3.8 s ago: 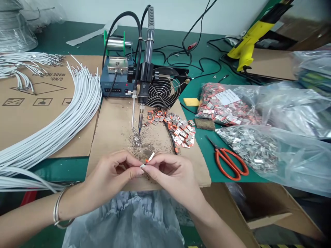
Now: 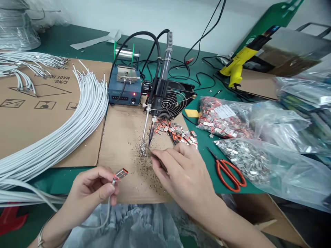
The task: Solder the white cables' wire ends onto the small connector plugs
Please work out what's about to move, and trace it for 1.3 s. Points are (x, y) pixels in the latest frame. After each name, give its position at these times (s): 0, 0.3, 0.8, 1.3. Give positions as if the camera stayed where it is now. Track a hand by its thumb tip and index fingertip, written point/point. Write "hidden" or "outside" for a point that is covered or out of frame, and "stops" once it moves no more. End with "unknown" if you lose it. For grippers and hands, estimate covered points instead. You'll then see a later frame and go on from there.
white cable: (108, 212) (108, 212) (112, 209) (122, 208)
small orange and silver connector plug: (122, 174) (122, 173) (129, 166) (157, 171)
brown cleaning sponge: (155, 154) (160, 155) (212, 146) (224, 142)
left hand: (118, 183)/(115, 184) (118, 183)/(115, 184) (125, 177)/(121, 181) (152, 176)/(150, 177)
right hand: (157, 158)/(153, 155) (161, 155)/(158, 154) (213, 145)/(213, 140) (157, 174)/(153, 167)

